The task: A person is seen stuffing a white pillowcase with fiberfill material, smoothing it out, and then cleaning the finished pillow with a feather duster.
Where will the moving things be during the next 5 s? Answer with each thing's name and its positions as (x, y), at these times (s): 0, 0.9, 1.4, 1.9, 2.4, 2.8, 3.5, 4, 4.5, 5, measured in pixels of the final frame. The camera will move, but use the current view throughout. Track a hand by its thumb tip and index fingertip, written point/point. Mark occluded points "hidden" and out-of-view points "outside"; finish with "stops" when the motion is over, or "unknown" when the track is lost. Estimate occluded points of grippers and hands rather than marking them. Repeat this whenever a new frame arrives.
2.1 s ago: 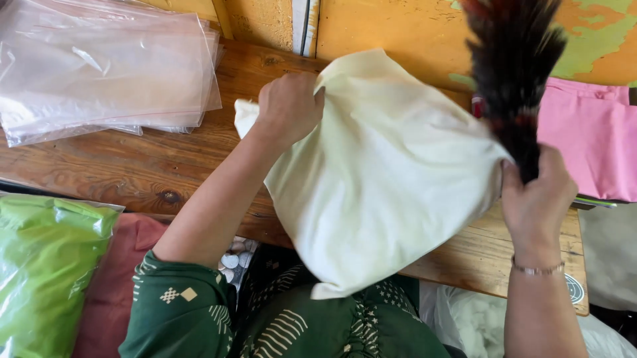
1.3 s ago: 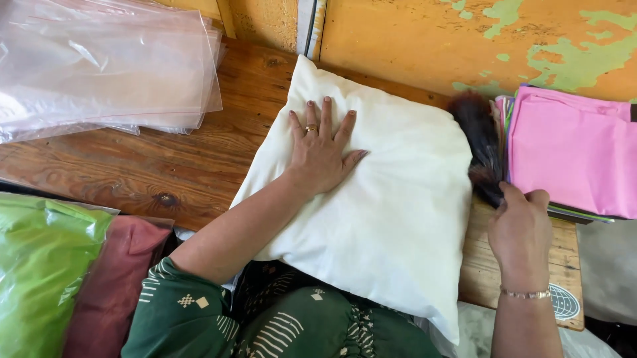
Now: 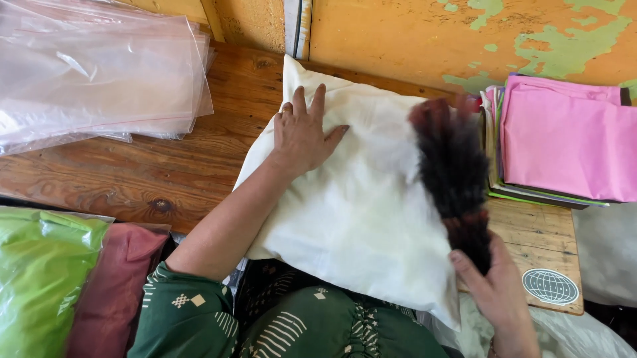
white stuffed pillow: (353, 189) (368, 190) (369, 186) (370, 180) (372, 179) (362, 184) (368, 179) (369, 181) (364, 179) (364, 177)
black and red feather duster: (456, 189) (416, 85) (467, 137) (433, 147) (374, 193) (485, 166) (404, 145) (472, 132) (455, 153) (460, 152)
left hand: (345, 126)/(320, 87) (328, 173)/(315, 163) (367, 170)/(352, 128) (363, 168)/(344, 127) (329, 142)/(292, 101) (306, 132)/(296, 103) (364, 170)/(347, 126) (362, 170)/(347, 128) (363, 171)/(349, 129) (350, 173)/(346, 140)
right hand: (455, 254)/(476, 230) (445, 128)/(451, 110) (493, 187)/(486, 167) (463, 215)/(462, 181) (425, 265)/(414, 228) (496, 240)/(505, 209) (442, 231)/(437, 193) (495, 183)/(492, 153) (476, 226)/(479, 195) (484, 224)/(485, 192)

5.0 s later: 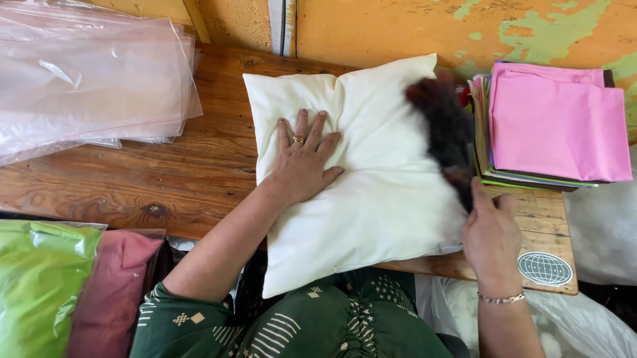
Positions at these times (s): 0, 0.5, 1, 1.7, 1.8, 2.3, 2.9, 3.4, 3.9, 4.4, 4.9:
white stuffed pillow: (356, 171) (336, 190) (349, 167) (365, 151) (365, 151) (349, 173) (339, 174) (347, 173) (344, 175) (350, 173) (347, 168)
black and red feather duster: (450, 141) (465, 151) (467, 193) (480, 185) (477, 176) (521, 147) (431, 119) (430, 93) (375, 82) (378, 101) (378, 158)
left hand: (342, 168)/(336, 135) (290, 113)/(266, 83) (301, 103)/(293, 70) (309, 145)/(296, 127) (354, 149)/(340, 122) (342, 215)/(341, 162) (374, 204)/(366, 147) (375, 210)/(376, 158) (372, 210)/(372, 158) (372, 204)/(367, 155) (374, 201)/(360, 157)
right hand: (477, 211)/(476, 180) (465, 174)/(476, 162) (442, 121)/(446, 108) (476, 215)/(495, 207) (478, 217)/(492, 188) (528, 229)/(541, 203) (470, 183)/(461, 157) (466, 140)/(458, 120) (412, 103)/(403, 93) (422, 145)/(413, 125) (429, 210)/(419, 185)

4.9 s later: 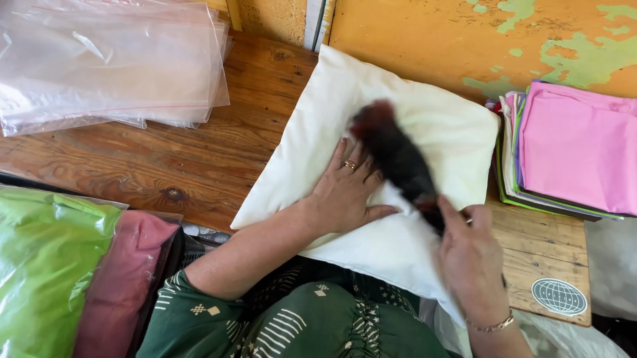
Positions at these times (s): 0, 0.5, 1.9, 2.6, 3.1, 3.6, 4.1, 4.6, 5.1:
white stuffed pillow: (373, 174) (365, 159) (364, 147) (359, 166) (362, 171) (366, 179) (366, 174) stops
black and red feather duster: (403, 167) (418, 171) (403, 147) (397, 238) (454, 165) (452, 113) (347, 146) (389, 163) (445, 170)
left hand: (397, 211)/(385, 164) (390, 186)/(371, 140) (368, 76)/(361, 67) (365, 128)/(353, 95) (428, 264)/(436, 194) (415, 257)/(422, 197) (392, 197)/(360, 166) (391, 193)/(363, 153) (392, 191)/(364, 141)
right hand: (450, 225)/(442, 199) (455, 248)/(454, 218) (439, 201)/(432, 182) (463, 282)/(446, 260) (508, 224)/(510, 200) (491, 143)/(484, 131) (406, 170)/(386, 155) (443, 223)/(437, 196) (466, 242)/(471, 218)

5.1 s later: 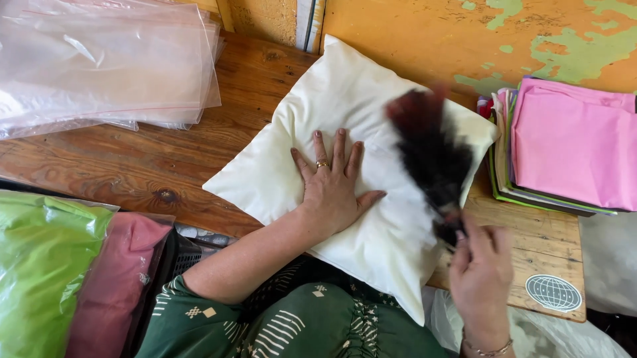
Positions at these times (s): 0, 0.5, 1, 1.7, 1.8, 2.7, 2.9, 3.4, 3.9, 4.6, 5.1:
white stuffed pillow: (356, 171) (354, 176) (355, 203) (366, 203) (366, 200) (360, 203) (375, 184) (395, 144) (390, 142) (382, 140) (387, 144)
black and red feather duster: (436, 167) (483, 161) (426, 181) (469, 130) (479, 131) (495, 187) stops
left hand: (385, 190)/(358, 141) (373, 169)/(339, 147) (315, 166)/(314, 149) (377, 157)/(372, 118) (378, 157)/(371, 118) (326, 146)/(307, 105) (344, 109)/(334, 75) (390, 135)/(385, 102) (405, 146)/(391, 109) (363, 179)/(350, 139) (378, 114)/(378, 84)
right hand: (461, 240)/(465, 216) (482, 203)/(486, 198) (463, 240)/(468, 211) (484, 182)/(481, 161) (481, 182)/(479, 163) (437, 172)/(443, 156) (486, 147)/(488, 134) (402, 160)/(421, 129) (399, 185)/(425, 143) (407, 211)/(426, 175) (379, 134)/(386, 104)

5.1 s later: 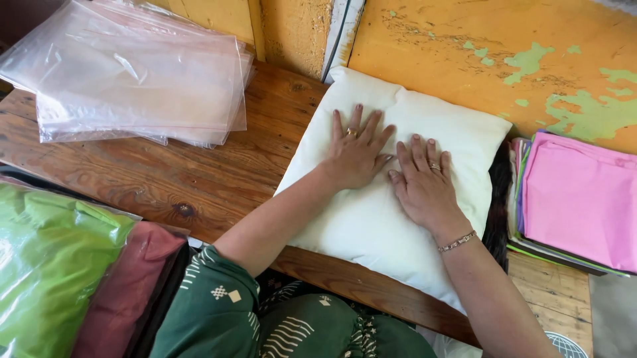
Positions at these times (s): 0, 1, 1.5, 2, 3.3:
white stuffed pillow: (396, 184) (394, 184) (386, 211) (383, 223) (387, 216)
left hand: (390, 155)/(393, 127) (392, 171)/(393, 141) (371, 178)/(370, 156) (393, 154)/(399, 133) (361, 135)/(355, 105)
right hand: (389, 173)/(399, 146) (421, 144)/(449, 120) (456, 205)/(450, 191) (396, 165)/(405, 144) (511, 194)/(506, 180)

